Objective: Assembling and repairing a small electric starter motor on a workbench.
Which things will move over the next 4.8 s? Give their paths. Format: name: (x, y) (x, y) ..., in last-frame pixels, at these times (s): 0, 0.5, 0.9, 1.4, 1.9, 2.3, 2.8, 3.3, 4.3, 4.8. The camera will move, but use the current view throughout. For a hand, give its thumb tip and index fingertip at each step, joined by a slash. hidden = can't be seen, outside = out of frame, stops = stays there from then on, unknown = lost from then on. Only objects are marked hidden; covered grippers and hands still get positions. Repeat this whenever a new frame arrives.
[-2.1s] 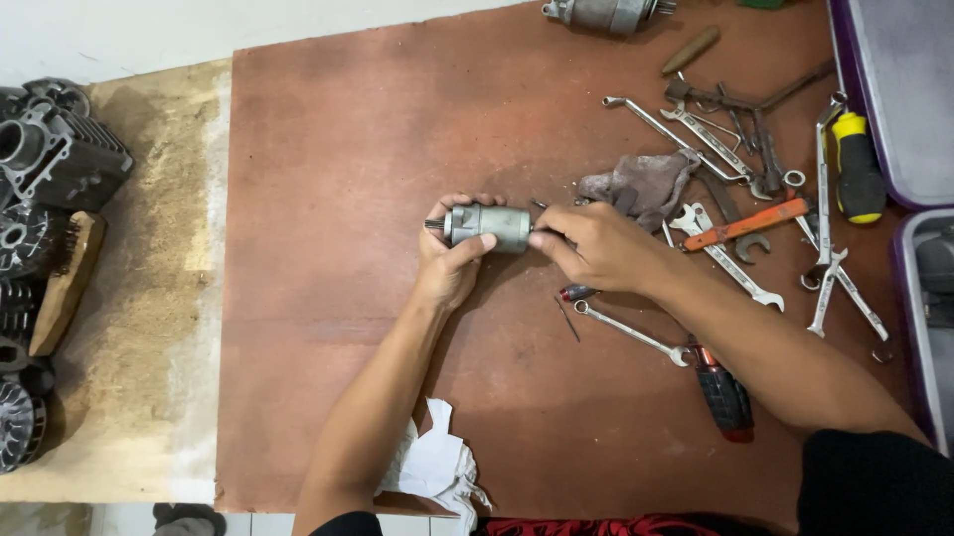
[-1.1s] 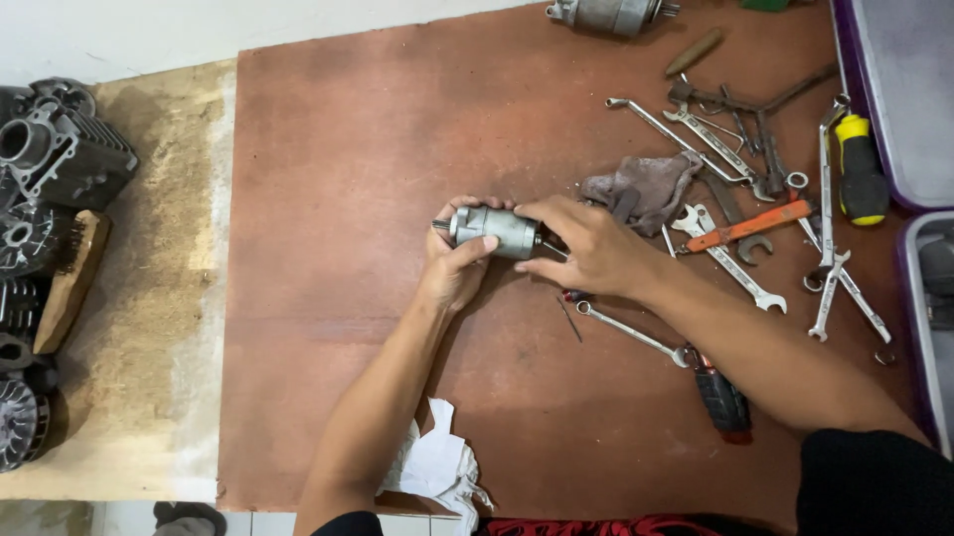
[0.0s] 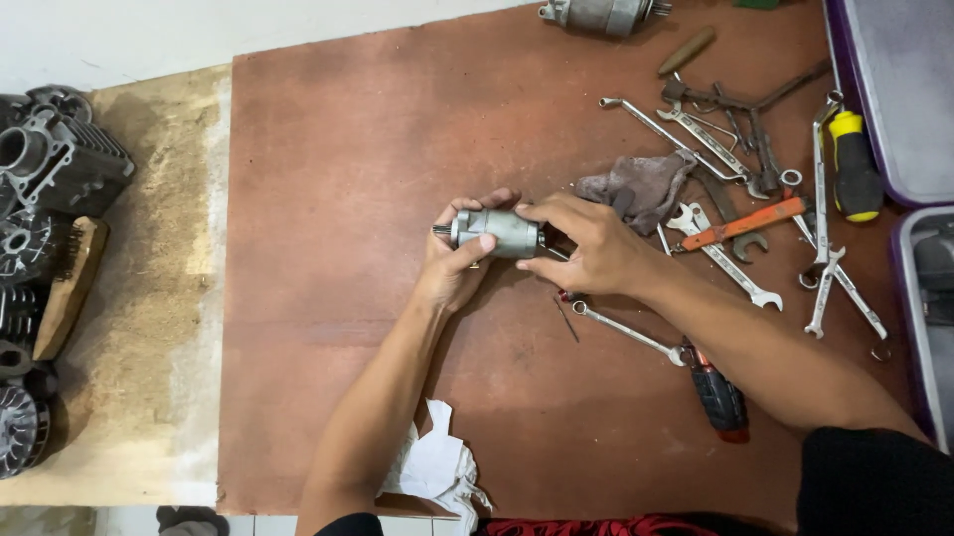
small metal nut: (541, 238) (522, 227) stops
left hand: (498, 241)/(479, 206) (478, 225)/(457, 197) stops
right hand: (522, 263)/(522, 215) (527, 231)/(519, 215) (530, 225)/(531, 225) (532, 229)/(530, 222) stops

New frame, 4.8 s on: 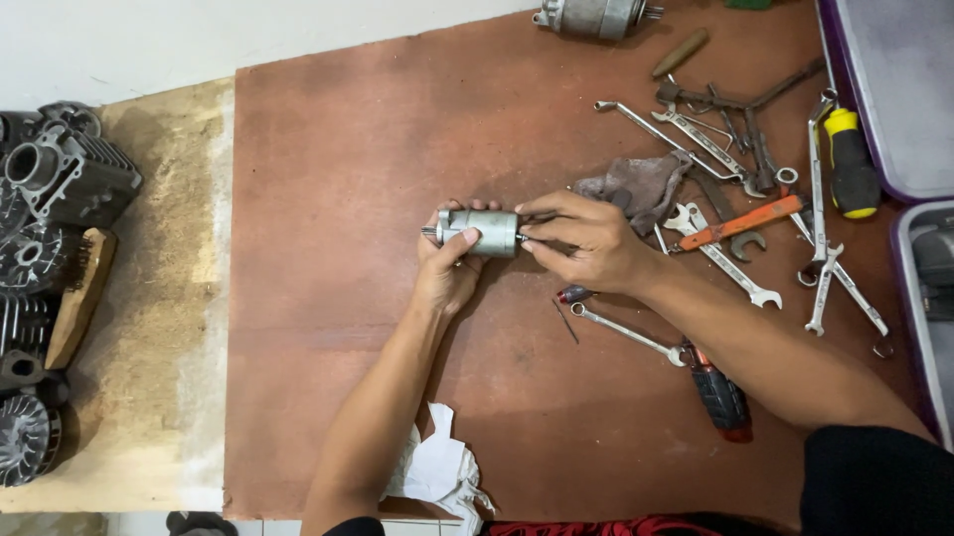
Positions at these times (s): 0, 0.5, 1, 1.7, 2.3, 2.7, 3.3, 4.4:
small silver starter motor: (475, 232) (475, 232) (477, 233) (477, 229) (479, 232) (479, 231) (482, 231) (479, 197)
left hand: (477, 231)/(456, 203) (476, 232)/(455, 202) (478, 231)/(456, 203) (478, 232)/(455, 203) (480, 233)/(458, 202) (483, 234)/(459, 203) (490, 241)/(459, 205) (475, 200)/(458, 161)
right hand: (528, 239)/(526, 234) (528, 236)/(523, 234) (527, 235)/(525, 232) (524, 234)/(524, 229) (524, 237)/(528, 232) (521, 236)/(526, 233) (530, 236)/(533, 239) (520, 210)/(531, 208)

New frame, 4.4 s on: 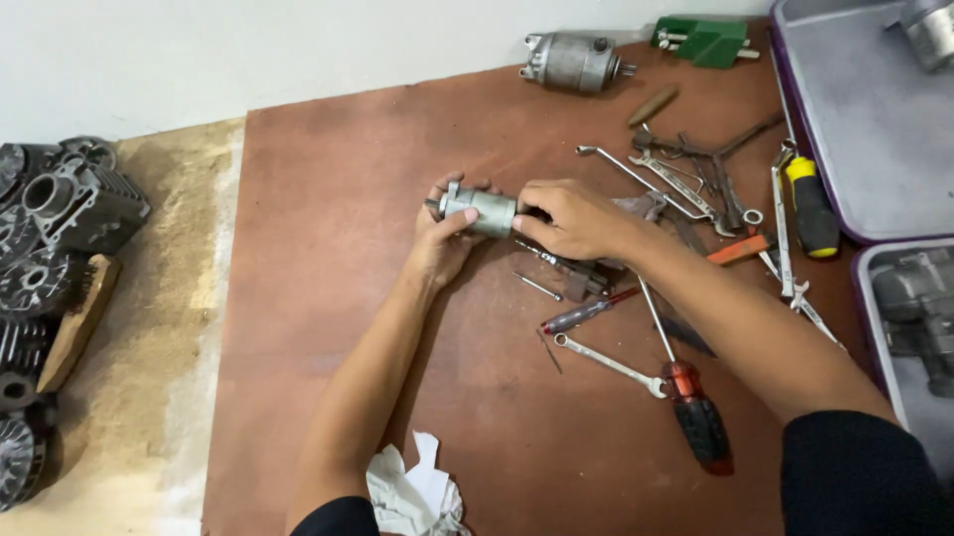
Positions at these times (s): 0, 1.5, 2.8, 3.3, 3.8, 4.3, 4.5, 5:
small silver starter motor: (479, 210) (494, 200) (497, 200) (483, 188) stops
left hand: (474, 213)/(458, 175) (484, 186)/(478, 167) (513, 222)/(491, 166) (491, 197)/(469, 164) stops
right hand: (518, 223)/(529, 222) (510, 225)/(510, 177) (517, 230)/(514, 181) (517, 209)/(522, 174) (519, 208)/(526, 195) stops

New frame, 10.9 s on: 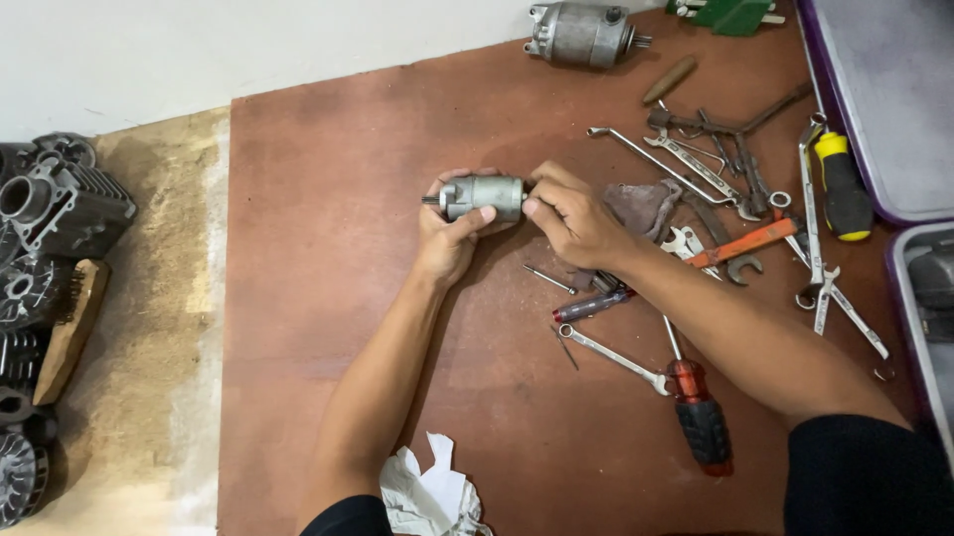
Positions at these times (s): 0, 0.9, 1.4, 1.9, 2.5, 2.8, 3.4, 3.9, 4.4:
right hand: (527, 203)/(532, 216) (525, 203)/(536, 215) (523, 224)/(535, 214) (530, 213)/(536, 222) (525, 225)/(539, 211) (524, 215)/(529, 203) stops

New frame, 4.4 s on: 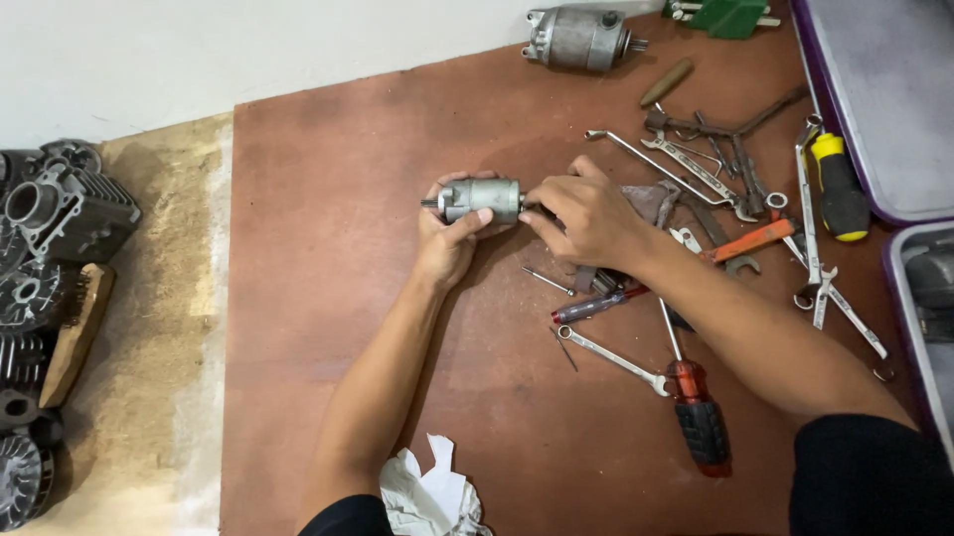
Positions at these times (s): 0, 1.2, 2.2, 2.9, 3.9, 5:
small dark metal wrench: hidden hidden (585, 243) (585, 243) (591, 247) (548, 191)
right hand: (525, 215)/(531, 204) (528, 218)/(539, 210) (614, 261)/(604, 247) (639, 253)/(631, 252) (610, 263)/(623, 260) (557, 203)/(552, 181)

